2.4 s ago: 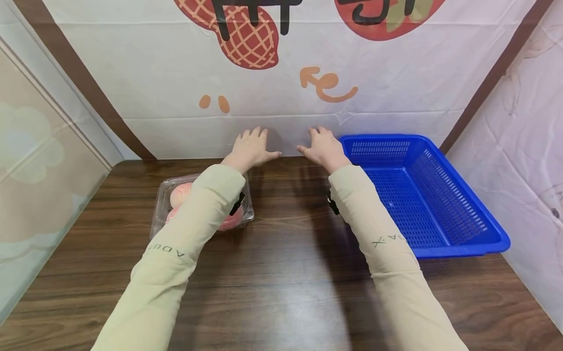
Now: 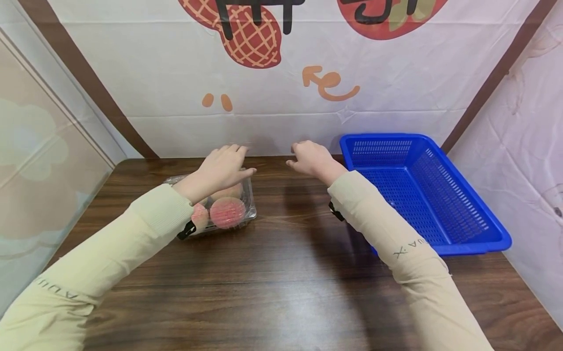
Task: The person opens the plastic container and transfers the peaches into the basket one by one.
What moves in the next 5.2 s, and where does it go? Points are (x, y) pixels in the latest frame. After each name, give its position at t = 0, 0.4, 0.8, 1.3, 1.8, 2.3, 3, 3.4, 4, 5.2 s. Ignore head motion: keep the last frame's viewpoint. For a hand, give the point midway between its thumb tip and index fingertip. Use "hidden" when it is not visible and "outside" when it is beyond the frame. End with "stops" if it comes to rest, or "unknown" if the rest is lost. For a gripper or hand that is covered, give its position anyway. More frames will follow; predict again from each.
left hand: (239, 160) (230, 164) (224, 166) (214, 168) (204, 169) (195, 171) (179, 177) (172, 180) (157, 185) (144, 202)
right hand: (279, 158) (275, 164) (272, 167) (269, 172) (267, 173) (263, 177) (259, 183) (254, 187) (251, 191) (247, 197)

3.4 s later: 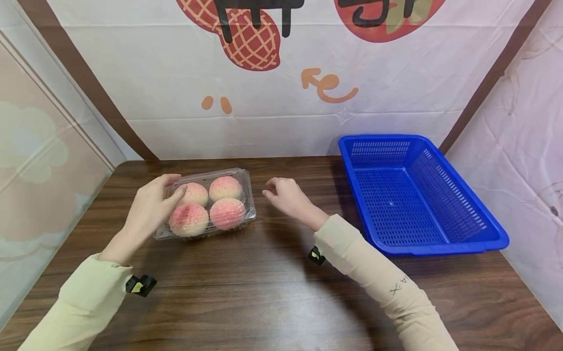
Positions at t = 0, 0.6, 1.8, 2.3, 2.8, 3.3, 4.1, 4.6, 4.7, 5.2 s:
clear plastic clamshell container: (207, 204) (207, 204) (207, 204) (207, 204) (207, 204) (213, 202) (222, 201) (228, 199) (229, 199) (235, 198)
pink and yellow peach: (228, 214) (228, 214) (228, 214) (228, 214) (229, 214) (233, 212) (242, 211) (247, 209) (249, 209) (253, 209)
left hand: (172, 181) (158, 186) (145, 203) (147, 207) (148, 208) (154, 205) (164, 202) (171, 199) (172, 199) (178, 197)
right hand: (254, 188) (250, 192) (246, 198) (242, 201) (241, 204) (245, 203) (253, 204) (259, 203) (260, 203) (264, 204)

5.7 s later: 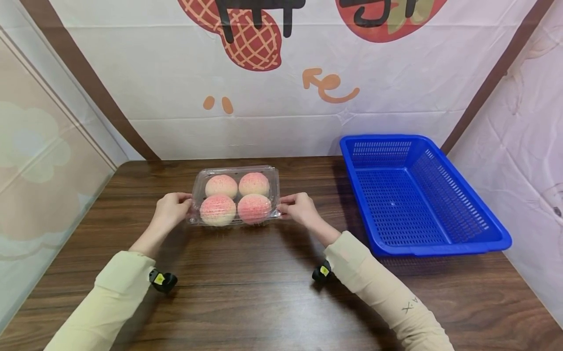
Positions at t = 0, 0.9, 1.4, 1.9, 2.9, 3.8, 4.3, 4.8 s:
left hand: (180, 198) (181, 208) (181, 208) (181, 209) stops

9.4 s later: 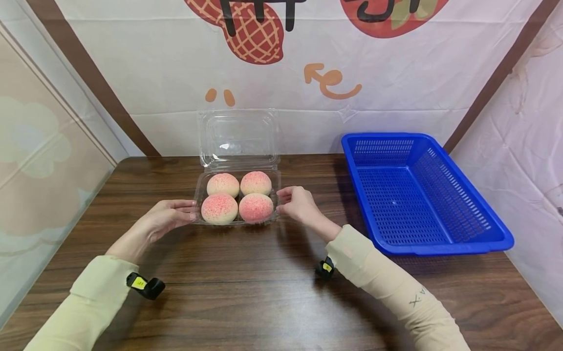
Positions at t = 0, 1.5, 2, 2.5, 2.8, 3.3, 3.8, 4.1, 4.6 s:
right hand: (266, 202) (250, 202) (247, 203) (242, 207) (239, 209) (232, 215) (230, 213) stops

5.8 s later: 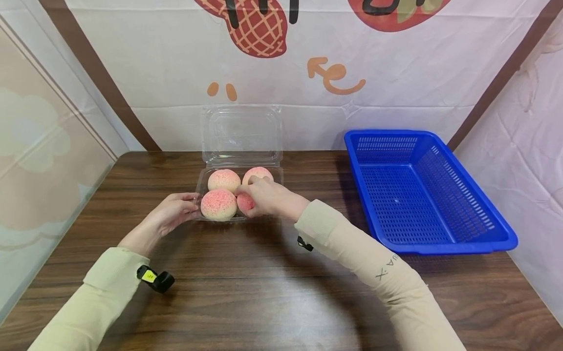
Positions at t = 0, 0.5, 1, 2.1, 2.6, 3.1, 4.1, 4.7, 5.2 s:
pink and yellow peach: (253, 201) (253, 196) (255, 191) (259, 182) (262, 180) (266, 177) (275, 170) (283, 166) (292, 161)
right hand: (230, 203) (233, 200) (235, 198) (239, 192) (244, 190) (246, 185) (253, 177) (261, 174) (273, 171)

